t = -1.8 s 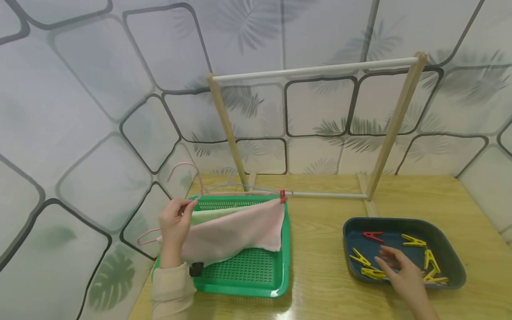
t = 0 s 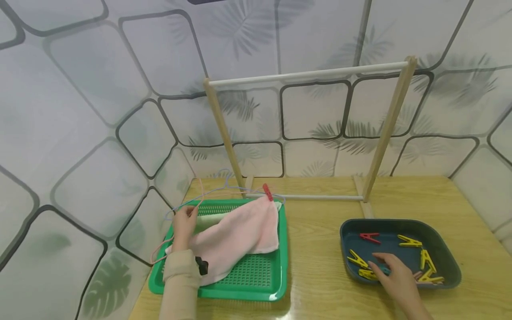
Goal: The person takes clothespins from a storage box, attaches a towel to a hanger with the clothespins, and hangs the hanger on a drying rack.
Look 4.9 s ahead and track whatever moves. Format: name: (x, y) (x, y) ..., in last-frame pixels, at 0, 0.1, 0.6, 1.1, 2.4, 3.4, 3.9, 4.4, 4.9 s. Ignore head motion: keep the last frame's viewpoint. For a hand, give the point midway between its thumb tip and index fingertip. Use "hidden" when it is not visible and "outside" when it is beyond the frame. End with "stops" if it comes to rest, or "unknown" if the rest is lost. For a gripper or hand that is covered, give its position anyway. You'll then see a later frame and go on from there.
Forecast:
left hand: (197, 206) (197, 207) (199, 209) (182, 215) (173, 227) stops

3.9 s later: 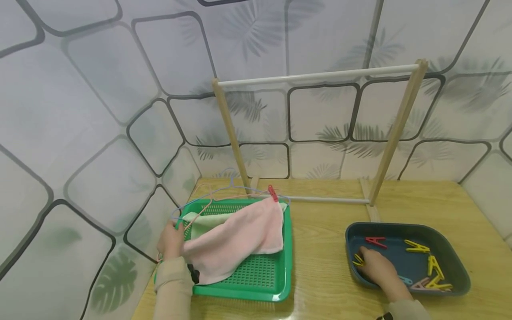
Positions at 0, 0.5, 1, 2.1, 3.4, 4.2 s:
left hand: (179, 224) (179, 225) (180, 225) (180, 224) (179, 224) (191, 219)
right hand: (356, 263) (357, 262) (361, 254) (365, 263) (365, 259) (365, 259)

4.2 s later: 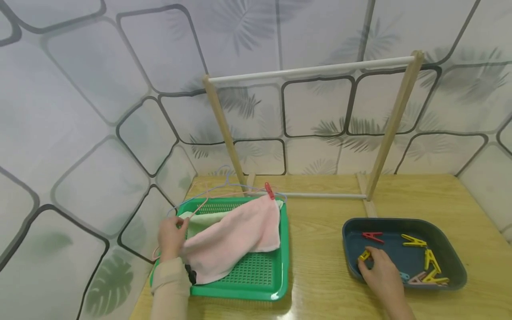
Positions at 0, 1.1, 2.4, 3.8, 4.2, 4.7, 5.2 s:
pink wire hanger: (207, 198) (201, 191) (210, 187) (253, 154) (274, 153) (290, 156) (303, 159)
pink towel: (234, 235) (233, 236) (232, 232) (266, 205) (286, 207) (299, 211) (306, 216)
yellow clothespin: (364, 255) (364, 256) (364, 256) (363, 255) (360, 246) (353, 228) (332, 212)
red clothespin: (270, 190) (271, 191) (279, 191) (340, 172) (364, 176) (380, 182) (393, 187)
left hand: (186, 219) (182, 217) (196, 202) (231, 170) (249, 169) (264, 171) (277, 175)
right hand: (362, 255) (362, 256) (361, 256) (361, 251) (364, 243) (359, 229) (339, 214)

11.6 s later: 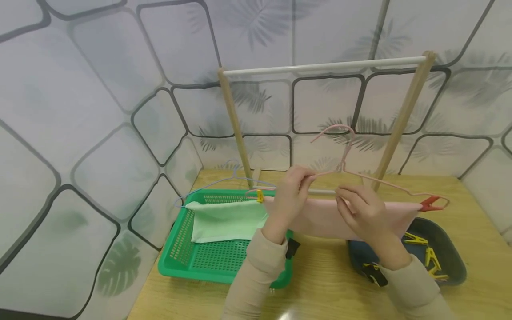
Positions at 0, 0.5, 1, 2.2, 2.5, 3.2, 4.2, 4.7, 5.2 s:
pink wire hanger: (342, 168) (333, 167) (333, 164) (356, 153) (357, 153) (347, 162) (321, 162) (314, 158) (314, 159)
pink towel: (330, 219) (335, 220) (335, 221) (344, 217) (345, 217) (342, 219) (327, 217) stops
yellow clothespin: (260, 196) (255, 197) (254, 194) (263, 191) (262, 192) hidden (242, 197) (237, 196) (237, 196)
red clothespin: (430, 204) (425, 203) (427, 206) (446, 201) (447, 201) (438, 204) (405, 197) (406, 188) (409, 191)
left hand: (315, 177) (308, 177) (297, 178) (268, 194) (267, 195) (280, 185) (285, 179) (280, 177) unknown
right hand: (337, 193) (346, 175) (346, 174) (367, 168) (368, 168) (360, 173) (396, 177) (399, 189) (398, 192)

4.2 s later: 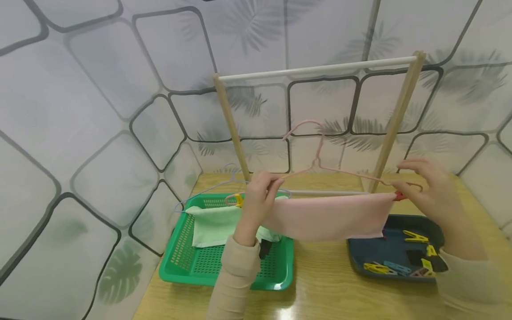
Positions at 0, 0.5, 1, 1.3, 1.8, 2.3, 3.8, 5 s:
pink wire hanger: (317, 163) (310, 159) (311, 160) (310, 161) (312, 162) (317, 165) (336, 160) (336, 162)
pink towel: (324, 218) (321, 215) (323, 215) (322, 216) (323, 218) (326, 218) (339, 221) (339, 222)
yellow clothespin: (239, 200) (235, 199) (235, 199) (235, 201) (236, 200) (240, 201) (250, 195) (247, 197)
red clothespin: (399, 196) (401, 187) (405, 189) (404, 190) (403, 191) (402, 196) (439, 201) hidden
right hand: (391, 176) (395, 187) (394, 190) (393, 192) (392, 193) (382, 188) (392, 181) (393, 182)

